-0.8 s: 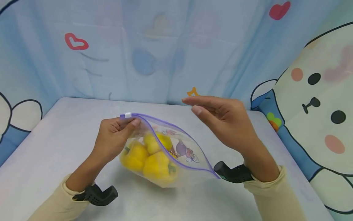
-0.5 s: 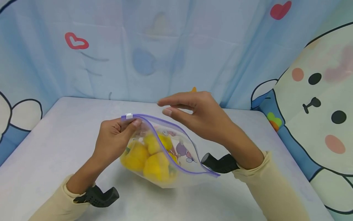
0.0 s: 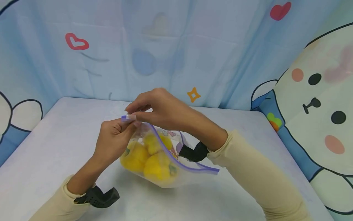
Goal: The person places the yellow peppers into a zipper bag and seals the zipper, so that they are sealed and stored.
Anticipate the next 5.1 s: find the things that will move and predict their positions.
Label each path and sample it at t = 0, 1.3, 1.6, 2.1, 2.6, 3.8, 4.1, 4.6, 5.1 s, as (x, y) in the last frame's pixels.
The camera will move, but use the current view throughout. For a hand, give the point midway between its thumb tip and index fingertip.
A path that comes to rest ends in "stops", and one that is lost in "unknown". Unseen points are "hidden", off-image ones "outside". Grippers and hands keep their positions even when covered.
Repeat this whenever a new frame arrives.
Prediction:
clear zipper bag of yellow peppers: (160, 153) (158, 154) (158, 154) (157, 153) (155, 151) (152, 149) (152, 144) (149, 140) (147, 139)
left hand: (151, 125) (150, 126) (151, 125) (149, 123) (147, 120) (145, 120) (144, 118) (137, 114) (134, 112)
right hand: (142, 114) (142, 119) (144, 119) (146, 117) (152, 119) (168, 126) (173, 124) (182, 123) (187, 122)

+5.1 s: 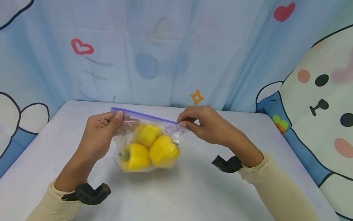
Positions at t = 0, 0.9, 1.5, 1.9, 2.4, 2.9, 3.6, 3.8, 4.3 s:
clear zipper bag of yellow peppers: (149, 142) (145, 140) (144, 139) (149, 139) (152, 138) (159, 142) (167, 136) (167, 131) (168, 134)
left hand: (137, 115) (134, 114) (133, 114) (131, 112) (131, 111) (139, 118) (152, 104) (154, 100) (153, 107)
right hand: (190, 125) (188, 127) (187, 130) (198, 123) (211, 120) (219, 125) (219, 111) (213, 105) (204, 109)

